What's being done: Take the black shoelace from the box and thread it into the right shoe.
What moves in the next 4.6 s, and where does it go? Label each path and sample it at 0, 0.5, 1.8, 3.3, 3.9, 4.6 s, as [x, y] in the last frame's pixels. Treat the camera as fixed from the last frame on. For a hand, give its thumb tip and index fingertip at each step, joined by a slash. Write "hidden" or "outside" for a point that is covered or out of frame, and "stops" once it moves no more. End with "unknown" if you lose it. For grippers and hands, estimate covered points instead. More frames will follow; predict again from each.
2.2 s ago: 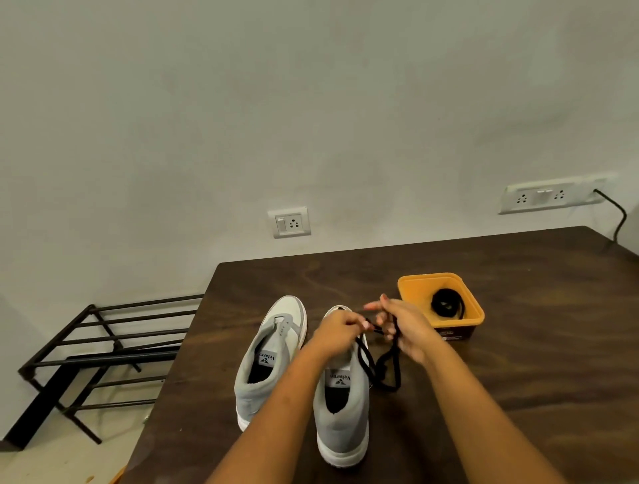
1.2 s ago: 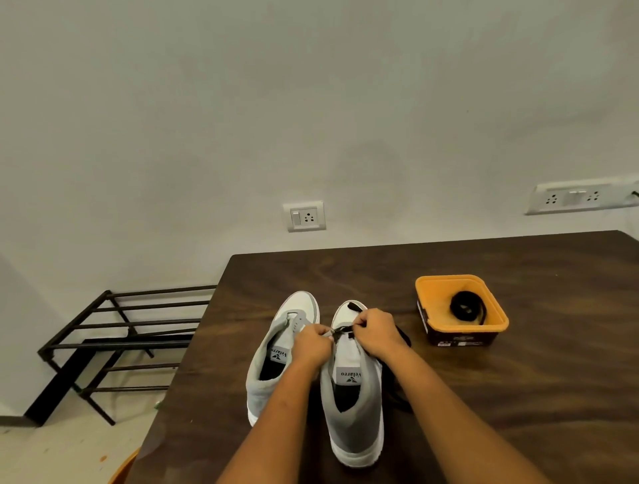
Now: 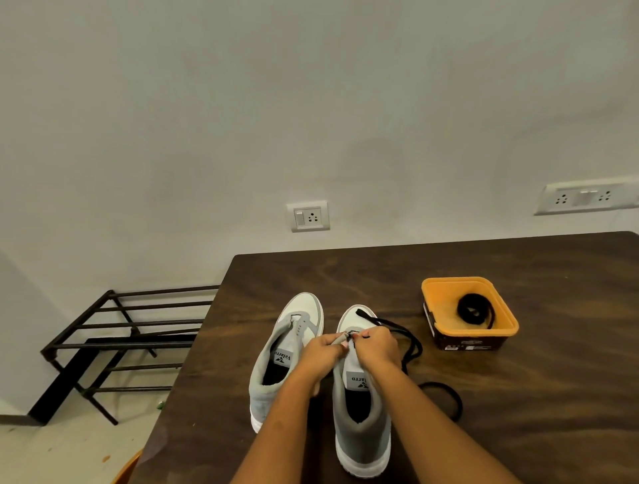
black shoelace: [409, 341] [410, 341] [412, 335] [403, 330] [385, 327] [384, 327]
left hand: [347, 346]/[358, 342] [342, 331]/[351, 342] [342, 313]/[352, 328] [349, 318]/[347, 335] [329, 354]/[314, 361] [352, 345]/[354, 331]
right hand: [358, 335]/[354, 348] [356, 334]/[348, 340] [357, 336]/[358, 321] [358, 337]/[360, 325] [384, 349]/[378, 341] [396, 331]/[390, 337]

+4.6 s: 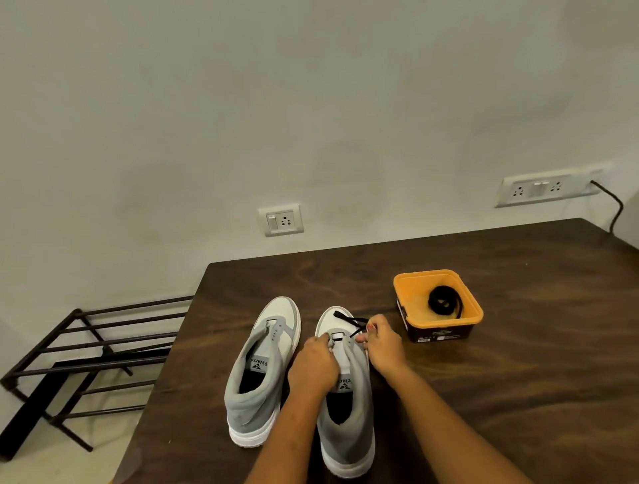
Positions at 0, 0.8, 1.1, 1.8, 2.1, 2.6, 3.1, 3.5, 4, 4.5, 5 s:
black shoelace: [357, 325] [378, 299] [370, 292] [327, 294] [311, 328] [346, 370] [350, 402] [345, 403] stops
left hand: [328, 345]/[329, 332] [336, 306]/[342, 319] [315, 294]/[328, 290] [224, 268]/[255, 276] [205, 285]/[235, 296] [292, 352]/[305, 335] [316, 348]/[324, 348] [316, 351]/[323, 349] [318, 349]/[328, 347] [314, 345]/[327, 348] [308, 350]/[325, 352]
right hand: [370, 328]/[364, 334] [387, 300]/[387, 301] [413, 291]/[411, 308] [402, 308]/[400, 329] [436, 352]/[431, 362] [406, 268]/[392, 257] [331, 346]/[330, 351] [334, 340]/[326, 338] [330, 342]/[333, 341] [329, 349]/[322, 348] [333, 333]/[334, 333]

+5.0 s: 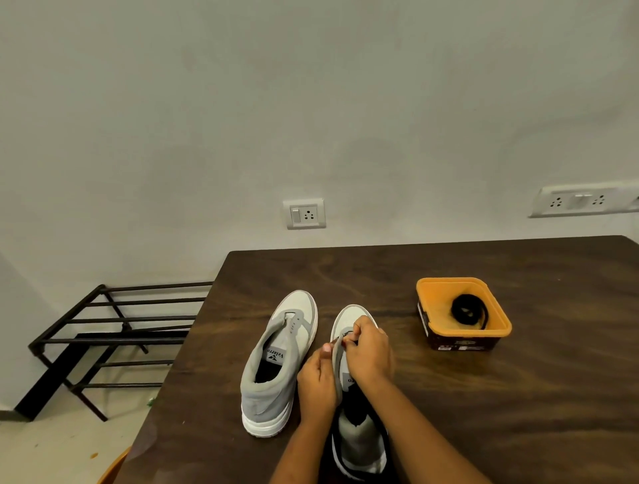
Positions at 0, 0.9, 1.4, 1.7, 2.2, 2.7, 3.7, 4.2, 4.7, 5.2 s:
black shoelace: [359, 407] [331, 366] [328, 372] [328, 372] [348, 382] [333, 350] [350, 369] [336, 374] [325, 376] [327, 387]
left hand: [326, 346]/[344, 350] [275, 303]/[285, 297] [314, 293]/[318, 309] [308, 269]/[311, 287] [341, 333]/[338, 359] [316, 302]/[324, 312] [343, 334]/[340, 360] [340, 349]/[345, 361] [268, 297]/[281, 307] [318, 393]/[321, 381]
right hand: [352, 332]/[354, 331] [343, 354]/[343, 344] [340, 364]/[343, 339] [342, 368]/[342, 340] [341, 363]/[343, 334] [339, 357]/[348, 332] [365, 377]/[350, 339] [366, 361]/[351, 333] [372, 359]/[357, 331] [381, 364]/[361, 336]

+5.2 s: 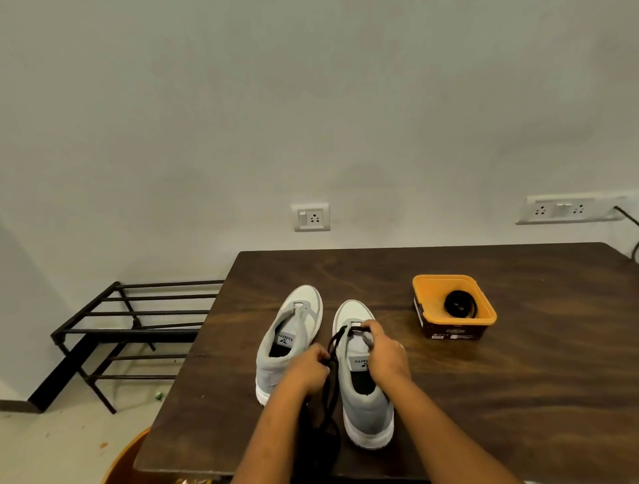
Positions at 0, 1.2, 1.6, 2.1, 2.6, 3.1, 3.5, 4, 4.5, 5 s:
black shoelace: [332, 364] [335, 350] [338, 353] [346, 318] [340, 319] [335, 348] [303, 327] stops
grey and white sneaker: [361, 374] [361, 365] [363, 363] [365, 360] [365, 364] [365, 364] [365, 363] [371, 366] stops
left hand: [324, 368]/[327, 360] [329, 328]/[335, 322] [338, 328]/[344, 336] [348, 251]/[362, 239] [289, 309]/[299, 312] [361, 302]/[361, 315] [353, 319]/[356, 318] [360, 323]/[352, 322] [364, 317]/[363, 320] [364, 319]/[365, 321]
right hand: [380, 344]/[362, 321] [379, 341]/[372, 312] [387, 340]/[370, 311] [365, 305]/[357, 300] [384, 294]/[380, 308] [375, 294]/[374, 292] [372, 331]/[371, 322] [385, 330]/[375, 325] [383, 329]/[376, 326] [379, 330]/[373, 326]

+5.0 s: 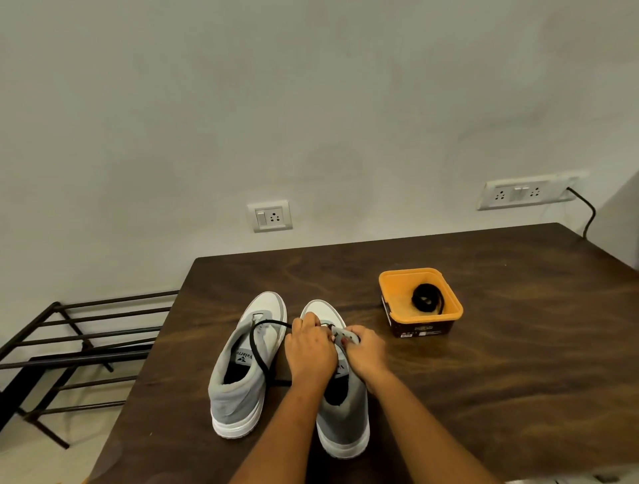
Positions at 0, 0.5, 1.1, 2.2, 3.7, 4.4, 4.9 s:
black shoelace: [256, 344] [255, 345] [255, 344] [354, 324] [388, 355] [370, 374] [370, 358]
left hand: [328, 328]/[330, 329] [330, 327]/[328, 331] [331, 329]/[332, 331] [325, 329]/[323, 322] [321, 343]/[327, 327] [313, 352]/[314, 318] [318, 349]/[321, 330]
right hand: [345, 338]/[339, 333] [343, 337]/[338, 329] [344, 339]/[337, 330] [417, 288]/[412, 291] [376, 273]/[376, 267] [352, 330]/[349, 342] [367, 315]/[363, 333]

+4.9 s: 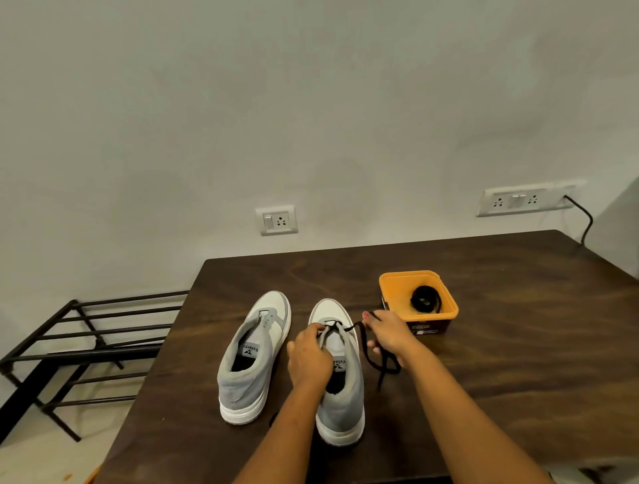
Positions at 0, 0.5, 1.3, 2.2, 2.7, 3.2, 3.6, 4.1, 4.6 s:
black shoelace: [367, 351] [369, 329] [385, 364] [324, 334] [322, 331] [315, 336] [305, 349] [304, 343] [309, 342]
left hand: [319, 343]/[323, 325] [361, 328]/[368, 302] [327, 349]/[338, 344] [311, 341]/[322, 340] [309, 342]/[323, 334] [303, 337]/[311, 337] [269, 314]/[281, 317] [291, 319]/[299, 324] [317, 329]/[310, 336]
right hand: [366, 311]/[362, 328] [352, 264]/[334, 264] [356, 279]/[345, 279] [325, 332]/[322, 333] [323, 337]/[317, 328] [320, 335]/[310, 329] [327, 327]/[319, 324] stops

